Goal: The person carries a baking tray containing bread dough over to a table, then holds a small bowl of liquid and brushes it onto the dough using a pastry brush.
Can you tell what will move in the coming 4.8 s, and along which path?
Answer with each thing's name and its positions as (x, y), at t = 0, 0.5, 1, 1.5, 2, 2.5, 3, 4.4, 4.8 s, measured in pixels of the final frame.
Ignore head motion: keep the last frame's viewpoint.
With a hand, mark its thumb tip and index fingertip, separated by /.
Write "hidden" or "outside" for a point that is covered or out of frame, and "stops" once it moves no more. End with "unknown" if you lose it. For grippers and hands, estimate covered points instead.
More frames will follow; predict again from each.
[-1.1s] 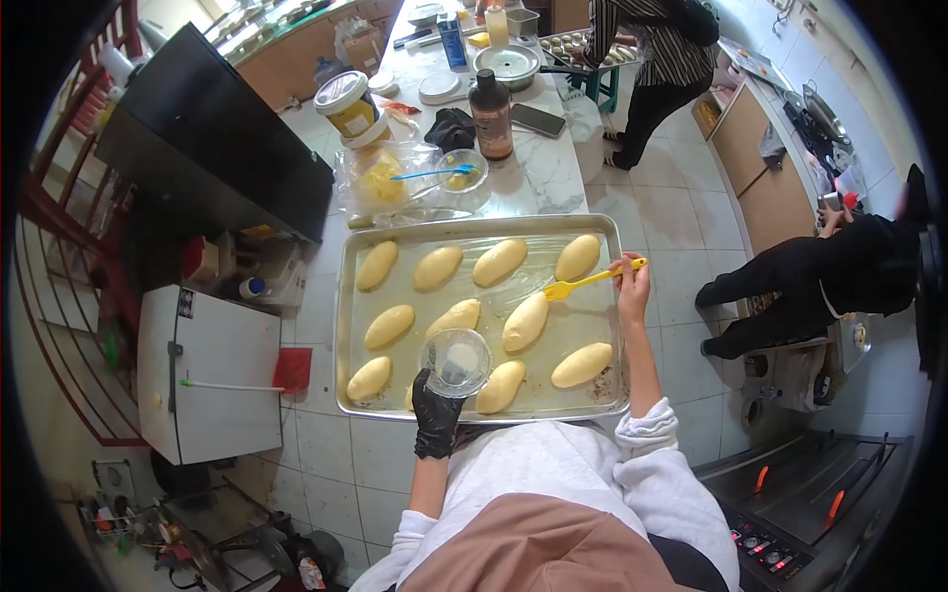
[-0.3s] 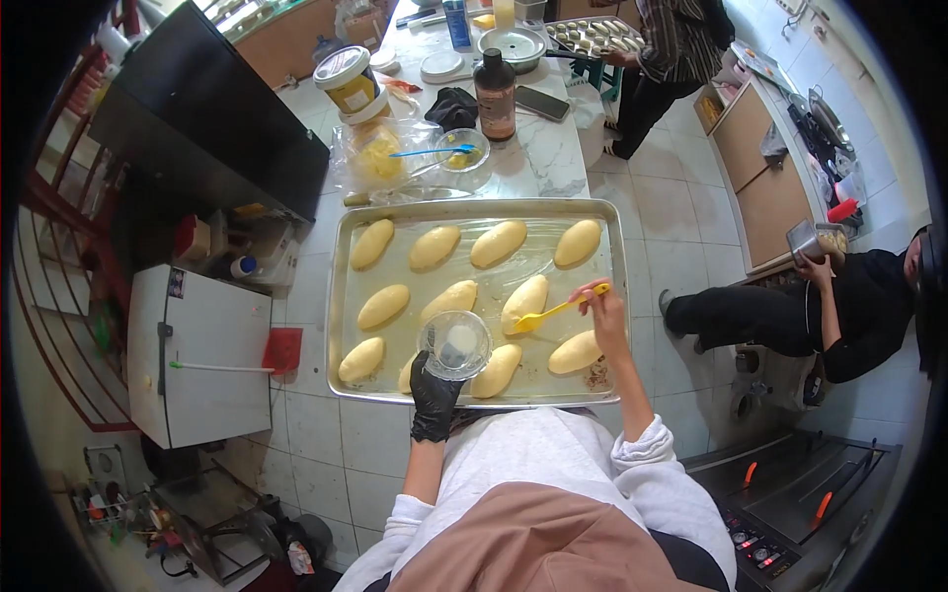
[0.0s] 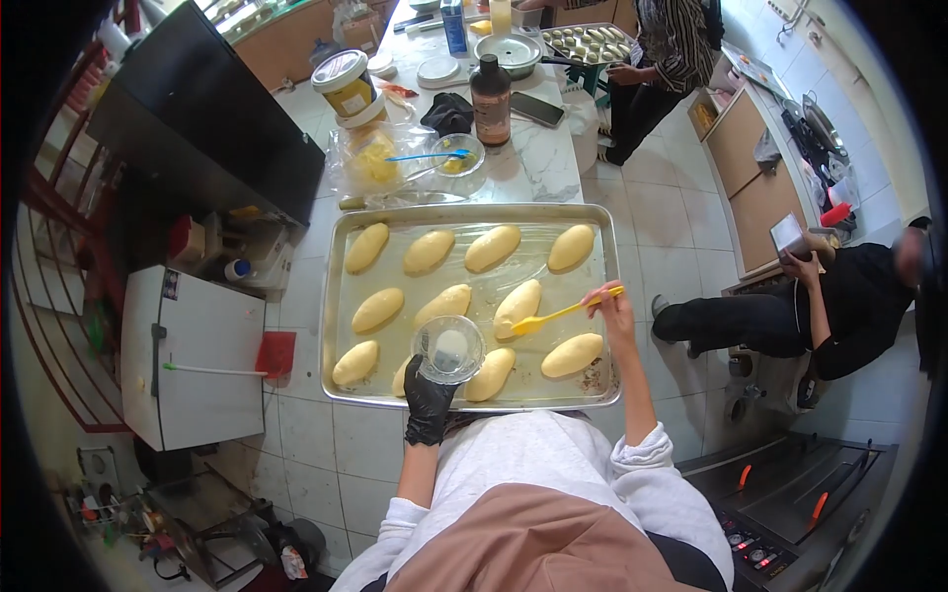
yellow pastry brush: (567, 309) (590, 280) (571, 285) (595, 260) (607, 230) (606, 217) (604, 272) (614, 225) (587, 229)
small clear plastic bowl: (447, 349) (451, 351) (511, 304) (549, 264) (507, 287) (483, 309) (529, 302) (529, 326) (538, 312)
left hand: (418, 356)/(432, 336) (418, 357)/(436, 337) (473, 295)/(495, 282) (518, 250)/(536, 241) (474, 279)/(493, 267) (448, 307)/(462, 284) (534, 319)/(522, 285) (502, 328)/(504, 303) (511, 319)/(515, 297)
right hand: (606, 288)/(598, 289) (633, 263)/(622, 266) (613, 263)/(605, 268) (644, 237)/(631, 243) (648, 201)/(639, 207) (636, 189)/(630, 194) (640, 238)/(636, 237) (639, 199)/(633, 199) (601, 204)/(599, 204)

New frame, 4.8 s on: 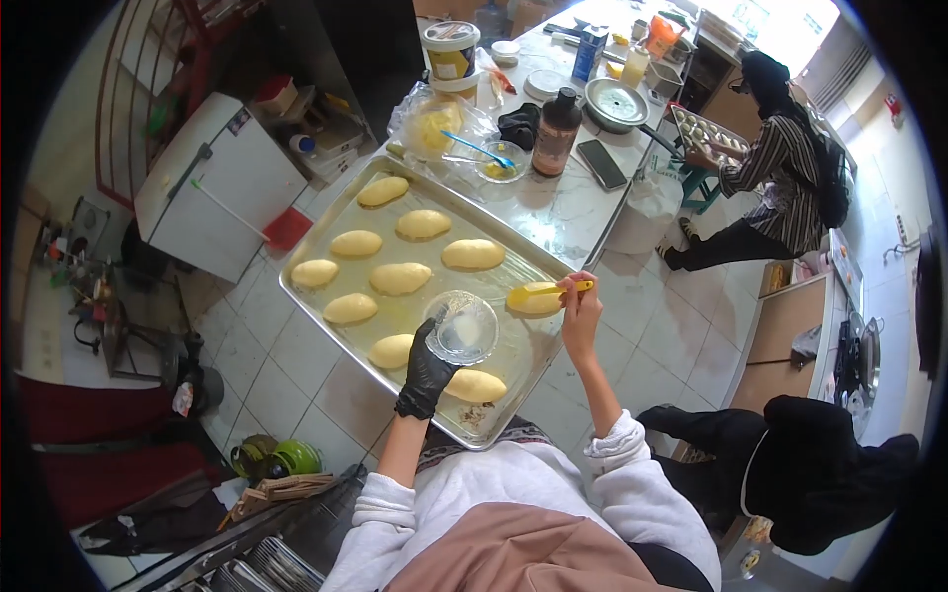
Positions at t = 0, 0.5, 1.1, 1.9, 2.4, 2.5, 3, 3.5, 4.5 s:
yellow pastry brush: (550, 290) (582, 298) (593, 282) (604, 281) (614, 287) (606, 290) (562, 333) (575, 331) (591, 315)
small clear plastic bowl: (459, 329) (461, 325) (505, 297) (472, 320) (474, 326) (476, 327) (476, 335) (516, 324) (477, 335)
left hand: (430, 318)/(452, 304) (432, 317)/(452, 304) (482, 288)/(495, 274) (442, 312)/(458, 299) (446, 314)/(467, 303) (446, 317)/(466, 305) (448, 325)/(469, 312) (500, 313)/(514, 297) (450, 323)/(471, 311)
right hand: (576, 277)/(576, 276) (605, 286)/(604, 284) (641, 271)/(634, 270) (633, 263)/(626, 265) (646, 271)/(640, 273) (644, 275)/(639, 276) (568, 346)/(570, 344) (615, 322)/(608, 320) (623, 308)/(615, 306)

